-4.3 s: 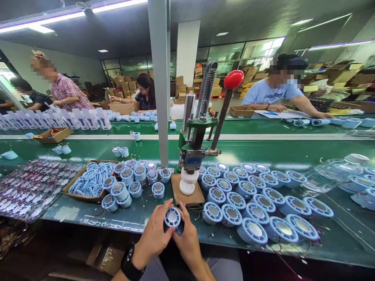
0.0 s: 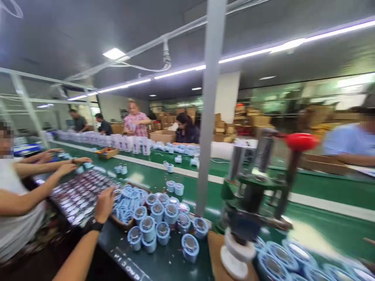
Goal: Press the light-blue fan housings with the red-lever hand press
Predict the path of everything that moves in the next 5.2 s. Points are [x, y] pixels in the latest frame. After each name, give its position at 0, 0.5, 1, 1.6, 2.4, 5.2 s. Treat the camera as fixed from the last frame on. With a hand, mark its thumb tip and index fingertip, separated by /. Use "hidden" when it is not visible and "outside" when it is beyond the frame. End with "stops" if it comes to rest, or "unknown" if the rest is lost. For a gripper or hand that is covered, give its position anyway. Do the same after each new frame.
light-blue slotted ring: hidden hidden outside [188, 280] outside hidden
left hand: [114, 191]/[116, 190] [178, 261]/[175, 243] outside/[192, 273] outside/[192, 260] outside/[201, 272] [127, 205]/[127, 202]

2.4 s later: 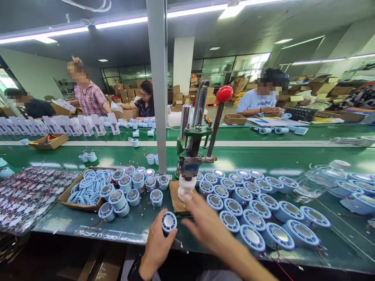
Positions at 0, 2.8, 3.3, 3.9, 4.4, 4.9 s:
light-blue slotted ring: hidden [87, 188] [157, 224] [163, 230] [157, 222] [170, 227]
light-blue fan housing: hidden hidden hidden [224, 166] [183, 233] [170, 233]
left hand: [172, 229]/[167, 211] [93, 190]/[93, 187] [149, 228]/[155, 230] [158, 241]/[167, 217] [152, 233]/[164, 214] [169, 237]/[170, 211]
right hand: [189, 216]/[178, 194] [321, 215]/[340, 201] unknown

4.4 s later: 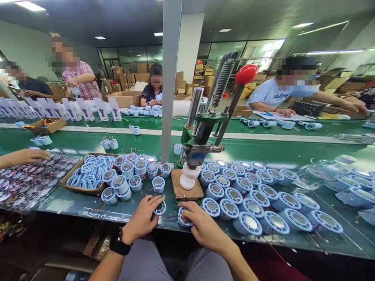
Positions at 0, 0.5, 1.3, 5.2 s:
light-blue slotted ring: [159, 207] [172, 212] [172, 213] hidden
light-blue fan housing: [185, 217] [173, 217] [172, 218] hidden
left hand: [154, 216]/[166, 200] [172, 220]/[173, 197] [170, 221]/[169, 197] unknown
right hand: [201, 230]/[186, 226] [173, 220]/[173, 201] [172, 221]/[174, 198] [305, 174]/[303, 170]

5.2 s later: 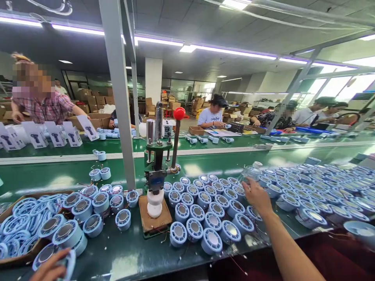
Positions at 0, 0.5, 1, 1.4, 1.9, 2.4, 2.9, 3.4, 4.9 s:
light-blue slotted ring: hidden hidden [121, 259] [122, 258] outside outside outside outside [146, 254]
light-blue fan housing: hidden hidden [190, 203] [141, 254] [140, 253] [143, 252] [142, 254] [149, 256] [149, 258]

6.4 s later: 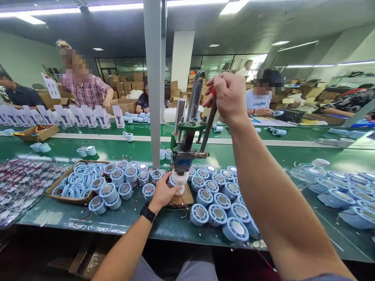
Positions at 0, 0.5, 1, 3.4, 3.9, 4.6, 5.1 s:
press lever with red knob: [212, 117] [236, 184] [209, 113] stops
light-blue slotted ring: hidden hidden hidden [157, 217] [112, 250] [148, 225] [155, 218]
light-blue fan housing: hidden hidden hidden hidden [154, 227] [171, 227] [175, 226]
left hand: [180, 187]/[175, 173] [182, 192]/[174, 173] [158, 204]/[154, 183] [163, 223]/[160, 214] [119, 251]/[117, 249] [152, 232]/[151, 224] [154, 228]/[158, 209]
right hand: [215, 79]/[204, 87] [239, 200]/[224, 194] [213, 123]/[229, 95] unknown

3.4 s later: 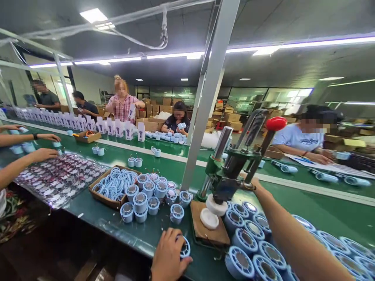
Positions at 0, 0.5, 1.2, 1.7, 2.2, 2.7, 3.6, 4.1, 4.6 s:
light-blue slotted ring: [183, 247] [138, 267] [174, 254] [181, 249] [193, 252] [200, 256] hidden hidden hidden
light-blue fan housing: hidden [183, 258] [202, 268] [209, 269] [202, 260] [200, 261] [214, 217] stops
left hand: [190, 259]/[187, 246] [146, 272]/[141, 269] [177, 265]/[179, 254] [180, 261]/[186, 238] [193, 260]/[192, 235] [199, 269]/[201, 237] [220, 221]/[216, 205] [217, 228]/[207, 200] [177, 221]/[180, 207]

